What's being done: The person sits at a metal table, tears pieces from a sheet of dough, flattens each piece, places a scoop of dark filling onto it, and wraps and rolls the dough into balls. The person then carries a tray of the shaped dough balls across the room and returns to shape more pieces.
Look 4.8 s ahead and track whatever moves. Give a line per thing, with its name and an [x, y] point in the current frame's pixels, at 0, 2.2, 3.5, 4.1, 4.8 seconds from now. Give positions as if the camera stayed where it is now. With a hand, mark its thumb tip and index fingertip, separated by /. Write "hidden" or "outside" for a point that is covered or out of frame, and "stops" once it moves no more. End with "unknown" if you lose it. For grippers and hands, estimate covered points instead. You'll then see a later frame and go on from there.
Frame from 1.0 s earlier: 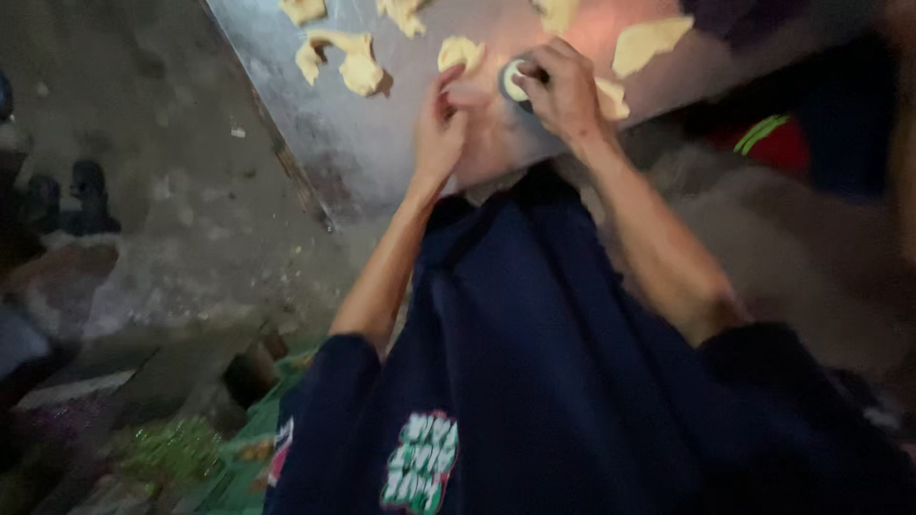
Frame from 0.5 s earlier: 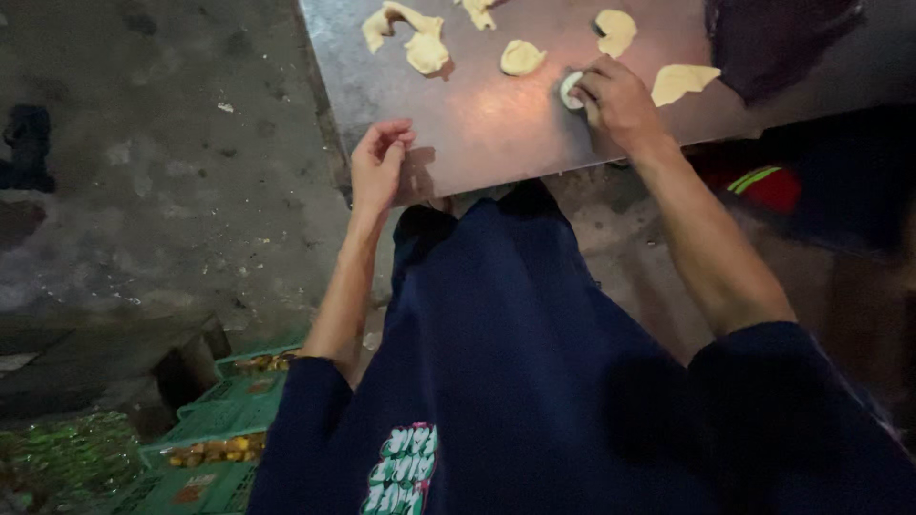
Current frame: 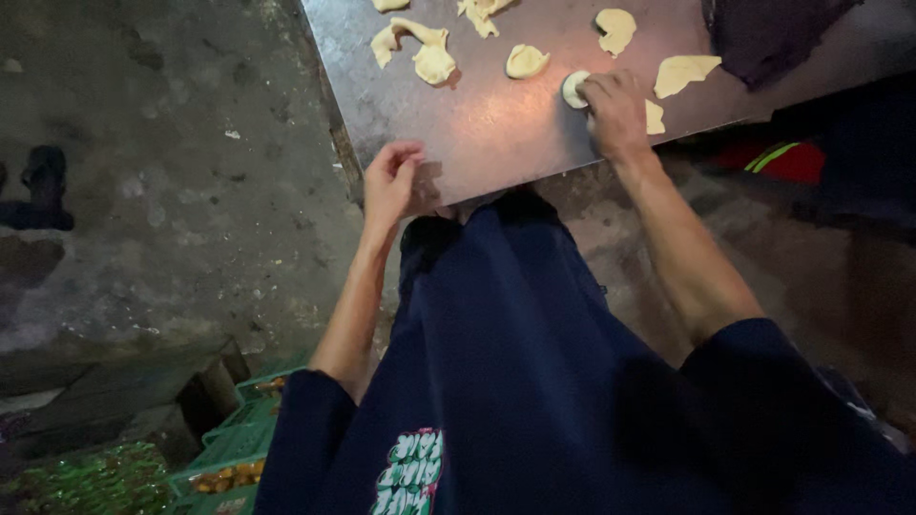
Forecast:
pale dough piece: [527, 61] [492, 108] [581, 46] [550, 60] [540, 88]
left hand: [412, 159]/[419, 145] [475, 93]/[481, 90] [566, 45]/[575, 27] [533, 71]/[543, 38] [534, 87]/[532, 67]
right hand: [590, 96]/[583, 84] [758, 69]/[795, 49] [593, 72]/[612, 36] [552, 81]/[560, 55] [536, 87]/[531, 68]

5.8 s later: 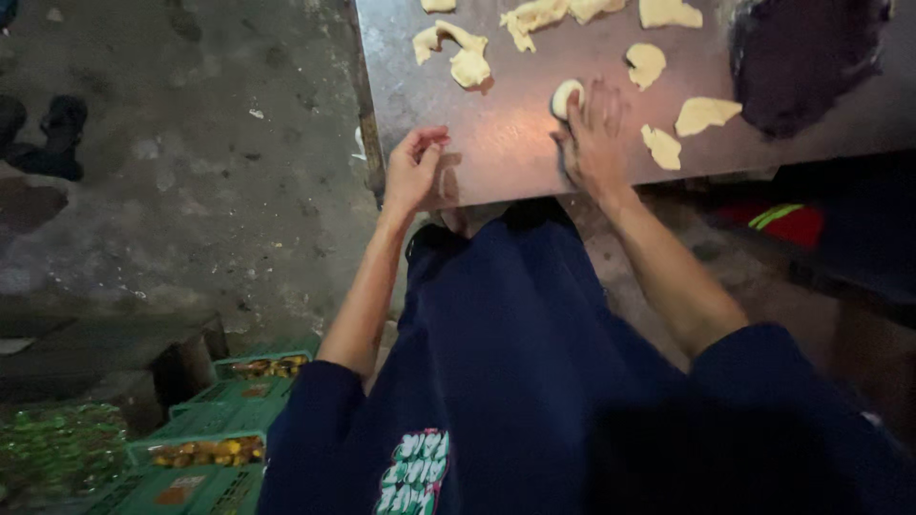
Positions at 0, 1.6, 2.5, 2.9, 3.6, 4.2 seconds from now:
pale dough lump: [469, 67] [477, 118] [459, 155] [513, 133] [491, 150] [579, 90]
left hand: [439, 140]/[447, 126] [480, 118]/[482, 111] [444, 145]/[453, 136] [500, 107]/[520, 113] [486, 103]/[490, 145] [574, 104]/[587, 89]
right hand: [565, 112]/[578, 74] outside [676, 121]/[687, 100] [760, 124]/[819, 119] [774, 125]/[792, 125] [590, 120]/[596, 104]

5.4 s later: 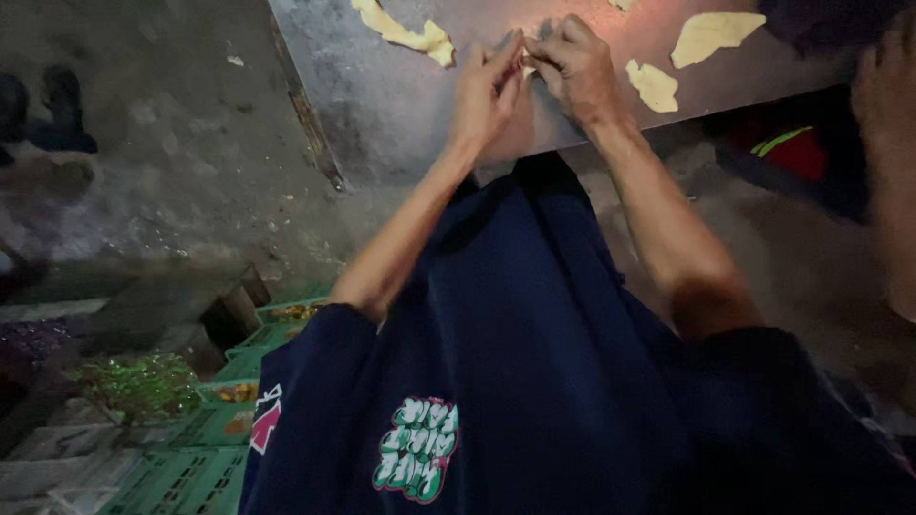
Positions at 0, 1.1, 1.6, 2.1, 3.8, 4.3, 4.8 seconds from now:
pale dough lump: [525, 63] [574, 48] [587, 27] [593, 12] hidden hidden hidden
curled dough piece: [621, 3] hidden [398, 70] [379, 113] [513, 20] stops
right hand: [529, 60]/[527, 38] [585, 60]/[579, 45] [599, 37]/[599, 24] outside outside outside outside

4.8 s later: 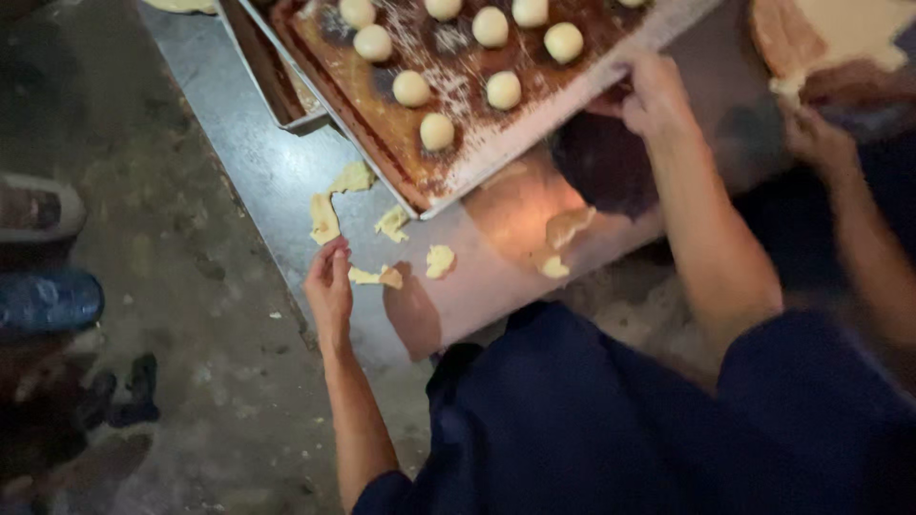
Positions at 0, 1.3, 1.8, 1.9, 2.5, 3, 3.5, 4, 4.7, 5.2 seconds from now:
metal tray of dough balls: [472, 72] outside outside outside outside outside outside outside outside outside
left hand: [338, 253]/[339, 242] [542, 445]/[532, 442] [715, 434]/[699, 425] [824, 426]/[806, 413] outside outside outside outside outside outside
right hand: [618, 59]/[606, 52] outside outside outside outside outside outside outside outside outside

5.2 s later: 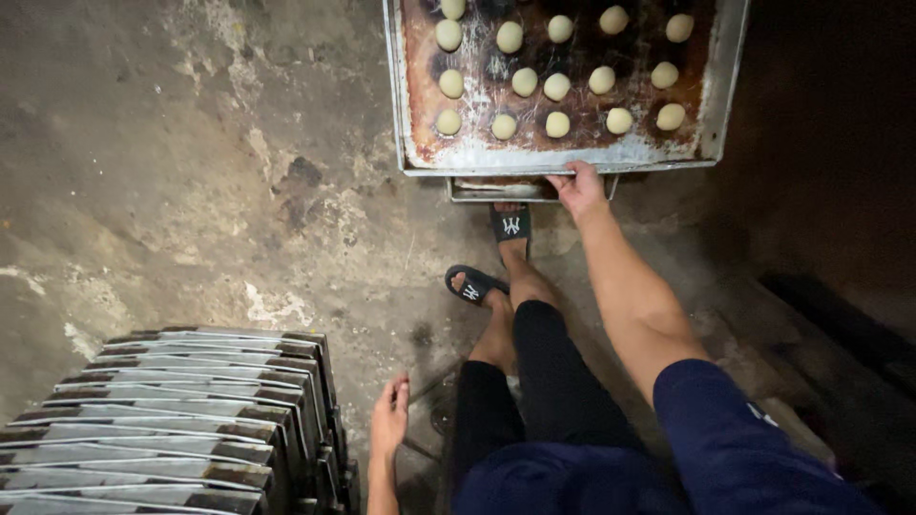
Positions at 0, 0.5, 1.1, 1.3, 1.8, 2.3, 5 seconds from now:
metal tray of dough balls: [564, 54] [565, 44] [551, 41] [551, 41] [551, 41] [551, 41] hidden
left hand: [406, 377]/[407, 366] [397, 375]/[397, 363] [409, 384]/[408, 367] [390, 416]/[382, 393] [501, 345]/[497, 348] outside outside
right hand: [560, 146]/[554, 134] [568, 119]/[561, 112] [622, 393]/[619, 372] [633, 478]/[622, 455] [662, 486]/[652, 475] [801, 514]/[787, 494] outside

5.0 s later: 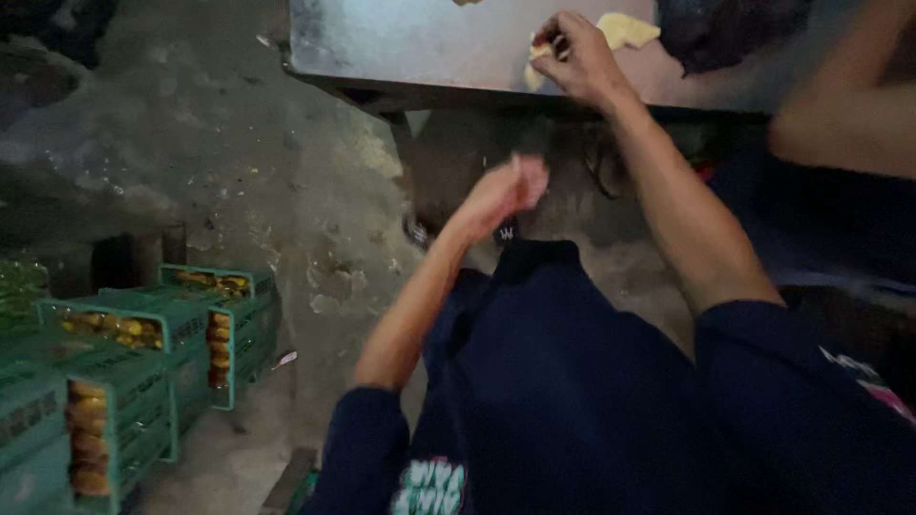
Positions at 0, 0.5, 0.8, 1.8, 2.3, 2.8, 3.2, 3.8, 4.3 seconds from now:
small flat dough piece: [538, 63] [477, 36] [481, 60] [551, 31] [571, 32] [519, 33] [636, 7] outside [563, 16]
scoop of dark filling: hidden hidden hidden hidden hidden hidden hidden outside [559, 19]
left hand: [523, 146]/[553, 153] outside/[502, 21] [482, 10]/[501, 50] outside/[541, 19] [587, 14]/[596, 13] outside/[538, 23] outside outside [550, 26]/[565, 1]

